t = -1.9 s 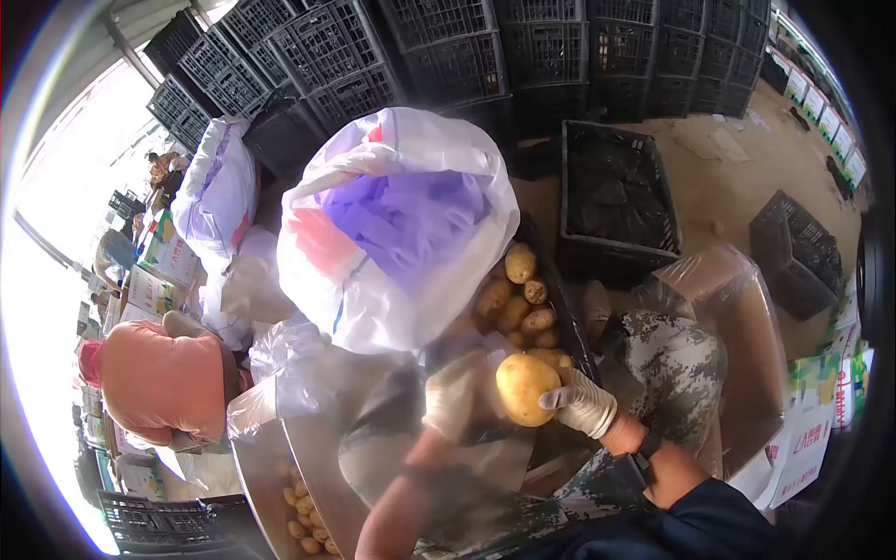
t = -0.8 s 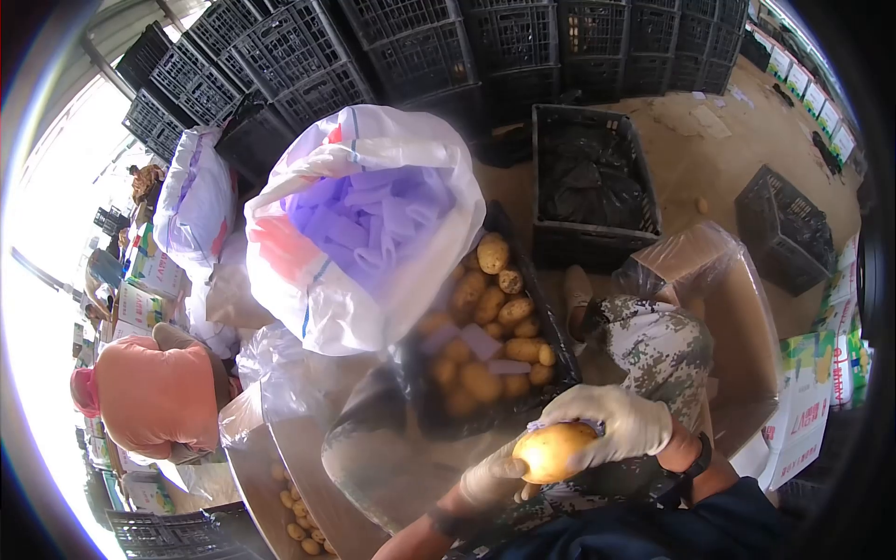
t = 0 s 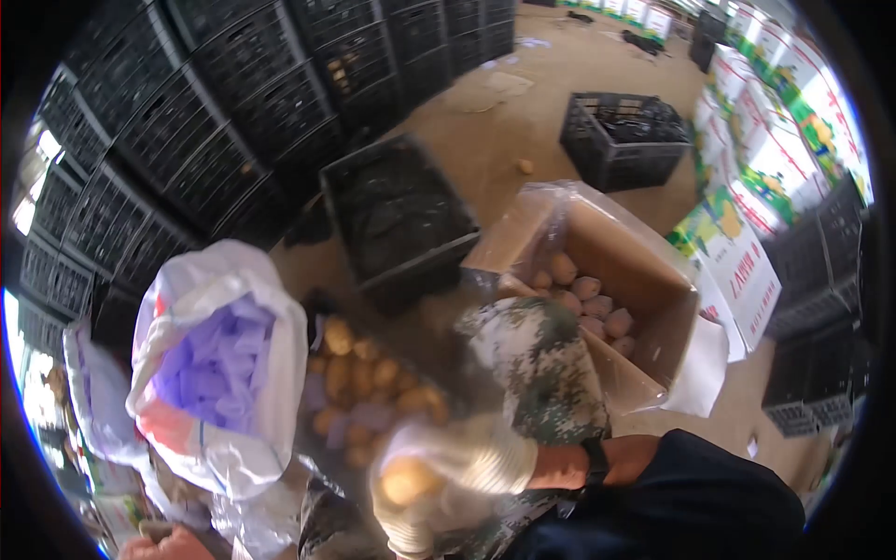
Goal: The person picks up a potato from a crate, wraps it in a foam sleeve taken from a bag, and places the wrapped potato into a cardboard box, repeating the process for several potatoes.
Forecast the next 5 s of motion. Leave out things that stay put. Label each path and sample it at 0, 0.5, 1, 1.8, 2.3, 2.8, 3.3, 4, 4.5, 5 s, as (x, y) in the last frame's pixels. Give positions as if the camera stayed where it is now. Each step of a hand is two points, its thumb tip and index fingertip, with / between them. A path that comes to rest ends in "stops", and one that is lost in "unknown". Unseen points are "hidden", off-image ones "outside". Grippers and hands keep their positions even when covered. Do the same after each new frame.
large round yellow potato: (410, 479) (473, 387) (580, 344) (633, 318) stops
purple foam net sleeve: (424, 451) (510, 386) hidden hidden hidden hidden hidden hidden (641, 318) hidden
oblong yellow potato: hidden hidden hidden hidden (322, 438) (346, 477) (425, 492) (399, 499) (410, 454) (605, 288)
purple foam net sleeve: (408, 422) (408, 422) (408, 422) (408, 422) (392, 425) (376, 432) (398, 463) (406, 476) (399, 444) (603, 287)
left hand: (434, 491)/(402, 448) (507, 427)/(415, 410) (380, 409)/(342, 389) (368, 458)/(357, 448) (321, 444)/(326, 431) (360, 493)/(345, 458) (437, 511)/(420, 467) (382, 541)/(358, 463) (422, 479)/(387, 467) (378, 455)/(350, 425)
right hand: (431, 460)/(410, 444) (490, 409)/(469, 352) (620, 299)/(621, 276) (425, 391)/(422, 380) (405, 416)/(403, 415) (393, 427)/(384, 420) (429, 462)/(423, 458) (412, 505)/(390, 487) (430, 452)/(406, 435) (602, 302)/(600, 278)

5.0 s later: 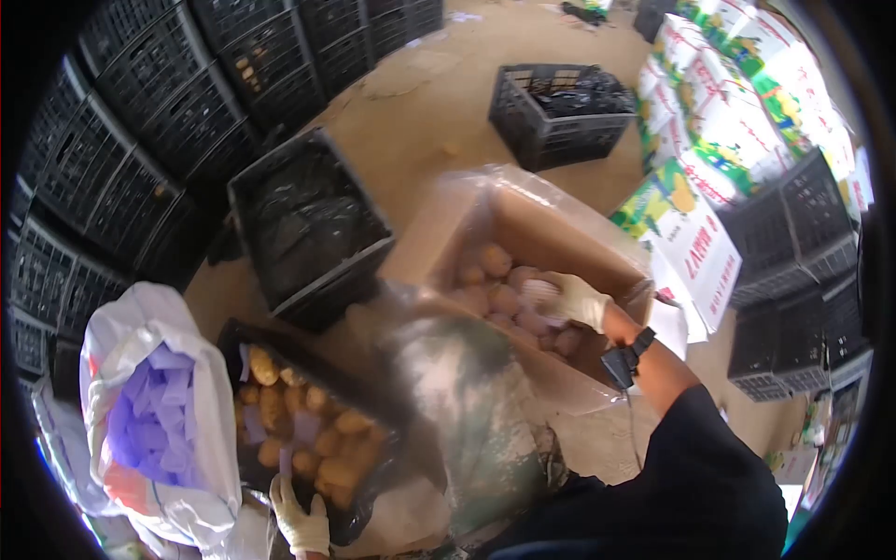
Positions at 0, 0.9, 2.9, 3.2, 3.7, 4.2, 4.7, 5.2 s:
oval yellow potato: hidden hidden (367, 542) (362, 529) (382, 477) hidden hidden hidden
purple foam net sleeve: (307, 427) (295, 431) (419, 492) (394, 477) (419, 444) hidden hidden hidden
left hand: (318, 496)/(283, 470) (311, 461)/(308, 448) outside/(354, 514) (371, 536)/(316, 511) (414, 511)/(385, 496) (337, 444)/(309, 433) (326, 424)/(305, 425) (326, 419)/(316, 421)
right hand: (538, 311)/(535, 281) (294, 429)/(289, 424) (389, 529)/(373, 523) (389, 502)/(382, 490) (375, 476)/(367, 443) (535, 308)/(525, 286) (361, 437)/(358, 429) (370, 440)/(373, 433)

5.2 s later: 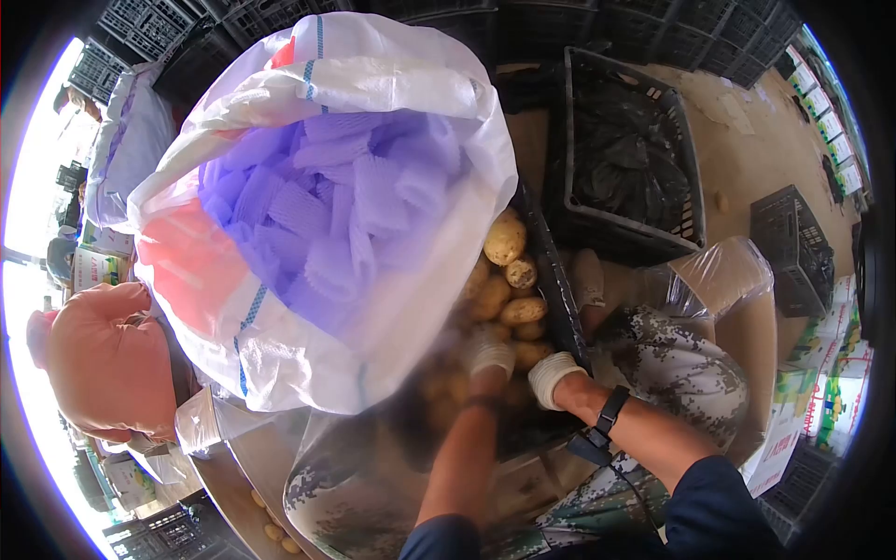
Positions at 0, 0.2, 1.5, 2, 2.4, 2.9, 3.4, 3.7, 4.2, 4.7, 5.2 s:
large oval yellow potato: hidden hidden hidden (484, 377) (489, 375) (496, 551) outside outside (624, 515) (783, 381) hidden
purple foam net sleeve: (437, 346) (437, 346) (437, 346) (437, 346) (465, 383) (503, 445) (556, 527) (560, 533) (612, 532) (766, 391) hidden
left hand: (510, 338)/(489, 328) (506, 339)/(493, 331) (287, 510)/(271, 494) (443, 361)/(438, 355) (451, 381)/(449, 372) (465, 525)/(474, 456) outside/(505, 523) outside/(505, 509) (625, 542)/(573, 549) (581, 445)/(584, 406) (435, 393)/(420, 354)
right hand: (542, 394)/(543, 386) (531, 380)/(536, 370) (476, 407)/(479, 382) (493, 389)/(491, 371) (511, 383)/(481, 348) (535, 540)/(489, 495) (517, 547)/(503, 529) (595, 527)/(575, 512) (654, 517)/(652, 459) (756, 383)/(772, 354) (722, 373)/(728, 361)

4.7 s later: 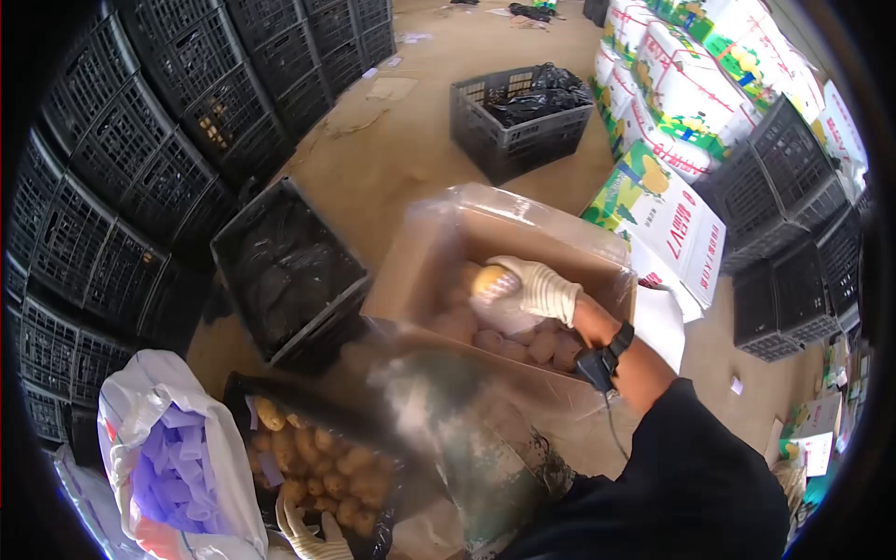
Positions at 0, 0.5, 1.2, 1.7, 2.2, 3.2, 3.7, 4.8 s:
large oval yellow potato: (494, 286) hidden hidden hidden hidden (531, 314) (531, 314) hidden
purple foam net sleeve: (504, 302) hidden hidden hidden hidden (528, 315) (528, 315) hidden
yellow potato: hidden hidden hidden hidden outside (357, 559) (346, 526) hidden
purple foam net sleeve: (252, 412) hidden hidden hidden (340, 523) (349, 534) (346, 532) hidden
left hand: (328, 511)/(289, 496) (317, 523)/(290, 510) (302, 488)/(283, 479) (304, 497)/(290, 483) outside/(335, 548) outside/(304, 526) (378, 528)/(308, 535) (324, 505)/(293, 494)
right hand: (492, 307)/(486, 265) (522, 293)/(519, 276) (252, 471)/(250, 468) (263, 475)/(260, 463) (337, 523)/(335, 518) (365, 533)/(350, 526) (356, 519)/(346, 491) (442, 310)/(430, 289)

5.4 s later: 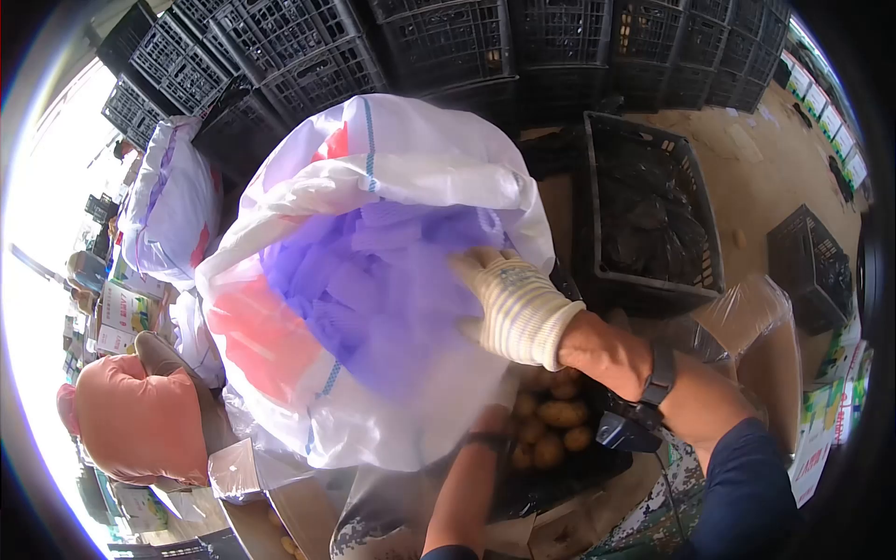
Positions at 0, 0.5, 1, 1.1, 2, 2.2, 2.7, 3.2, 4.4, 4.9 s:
long spotted potato: hidden hidden (572, 547) outside outside outside (602, 555) (620, 534) hidden hidden
purple foam net sleeve: hidden hidden (596, 485) (594, 517) (598, 537) (591, 536) (607, 526) (649, 509) hidden hidden
left hand: (517, 365)/(492, 335) (532, 408)/(503, 376) outside/(568, 515) outside/(580, 539) outside/(592, 547) outside/(583, 544) outside/(599, 531) (624, 553)/(581, 508) (465, 471)/(456, 433) (509, 445)/(507, 432)
right hand: (469, 311)/(458, 257) (464, 332)/(447, 316) (610, 490)/(598, 467) (604, 525)/(596, 506) (608, 537)/(606, 524) (601, 540)/(597, 528) (632, 522)/(597, 518) (665, 511)/(670, 500) (742, 441)/(746, 430) (551, 418)/(534, 406)

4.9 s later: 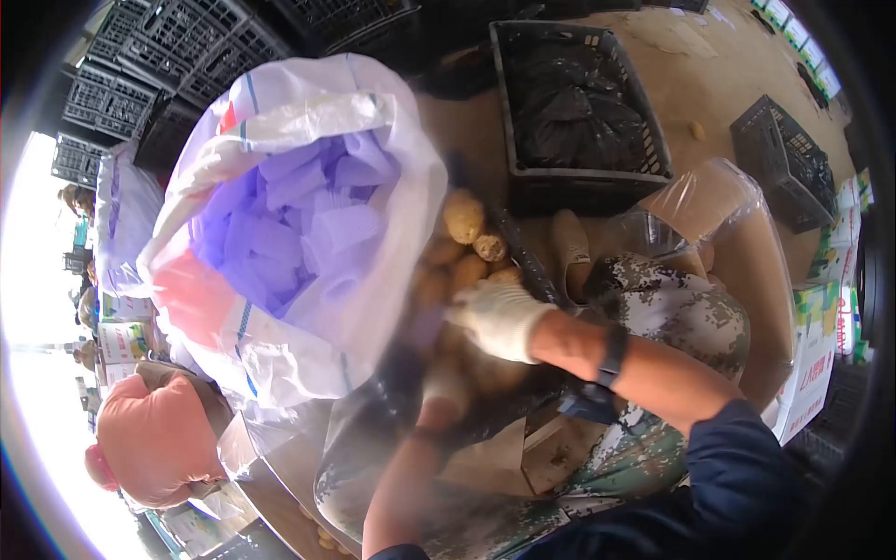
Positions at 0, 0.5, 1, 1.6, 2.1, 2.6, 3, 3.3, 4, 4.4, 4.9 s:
plump yellow potato: hidden hidden (464, 416) (538, 499) (535, 493) (541, 501) (533, 486) (531, 470) (531, 455) (774, 397) (736, 321)
purple foam net sleeve: (424, 325) (458, 341) (499, 360) (550, 462) (547, 459) (551, 468) (562, 446) (561, 432) (534, 436) (773, 399) (738, 319)
left hand: (470, 367)/(467, 354) (481, 374)/(482, 367) (470, 441)/(467, 387) (537, 519)/(544, 476) (530, 505)/(542, 474) (543, 521)/(549, 474) (523, 521)/(538, 450) (516, 507)/(526, 438) (539, 459)/(516, 452) (624, 489)/(660, 478) (473, 427)/(450, 393)
right hand: (480, 328)/(462, 319) (437, 323)/(435, 315) (514, 365)/(512, 344) (559, 467)/(556, 445) (559, 463)/(556, 447) (558, 471)/(553, 461) (552, 415)/(536, 429) (548, 456)/(517, 433) (588, 477)/(582, 438) (793, 406)/(771, 341) (736, 334)/(736, 320)

